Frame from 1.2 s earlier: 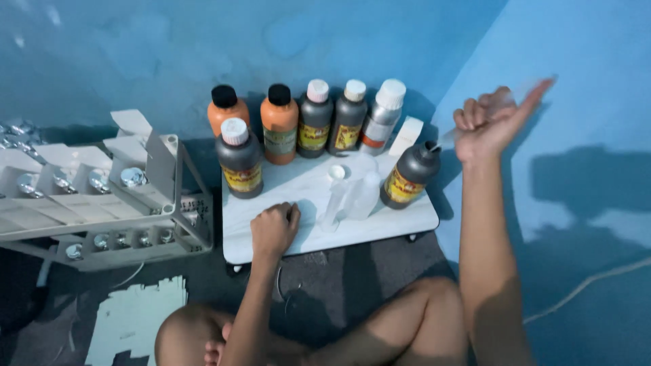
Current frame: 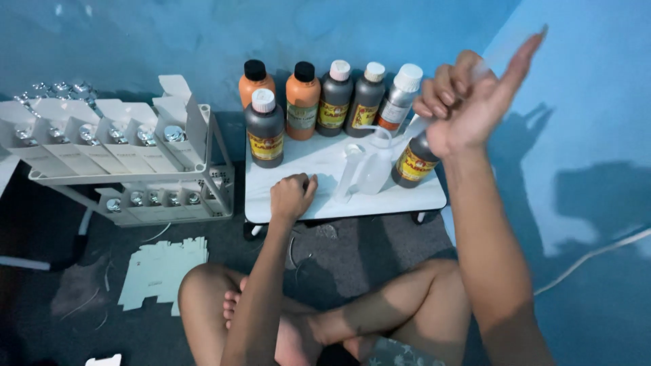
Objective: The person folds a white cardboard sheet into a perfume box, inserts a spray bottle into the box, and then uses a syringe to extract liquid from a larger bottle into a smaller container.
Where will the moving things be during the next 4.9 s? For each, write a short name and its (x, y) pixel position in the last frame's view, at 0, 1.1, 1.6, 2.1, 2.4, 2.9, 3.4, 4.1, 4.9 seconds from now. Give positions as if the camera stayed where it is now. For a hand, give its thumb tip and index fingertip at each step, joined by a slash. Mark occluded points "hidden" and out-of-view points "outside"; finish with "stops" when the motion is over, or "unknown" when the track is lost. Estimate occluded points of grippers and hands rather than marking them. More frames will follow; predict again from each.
clear plastic syringe: (460, 94) (414, 86) (381, 92) stops
left hand: (315, 178)/(305, 189) (345, 197)/(337, 184) stops
right hand: (533, 51)/(464, 100) (440, 48)/(404, 100) (396, 50)/(373, 96) (389, 51)/(367, 93) (387, 55)/(368, 93) (385, 55)/(367, 93) (386, 55)/(360, 88) stops

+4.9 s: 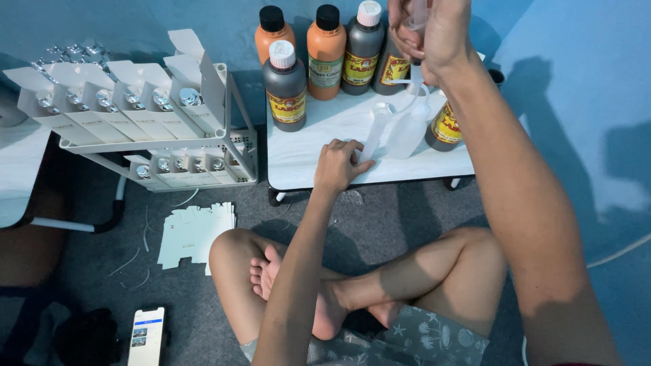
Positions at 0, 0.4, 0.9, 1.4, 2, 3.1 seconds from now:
clear plastic syringe: (418, 30) (418, 29) (420, 28) (418, 28) (417, 27) outside
right hand: outside/(393, 24) outside/(393, 22) outside/(392, 19) outside/(392, 16) outside/(414, 30) outside

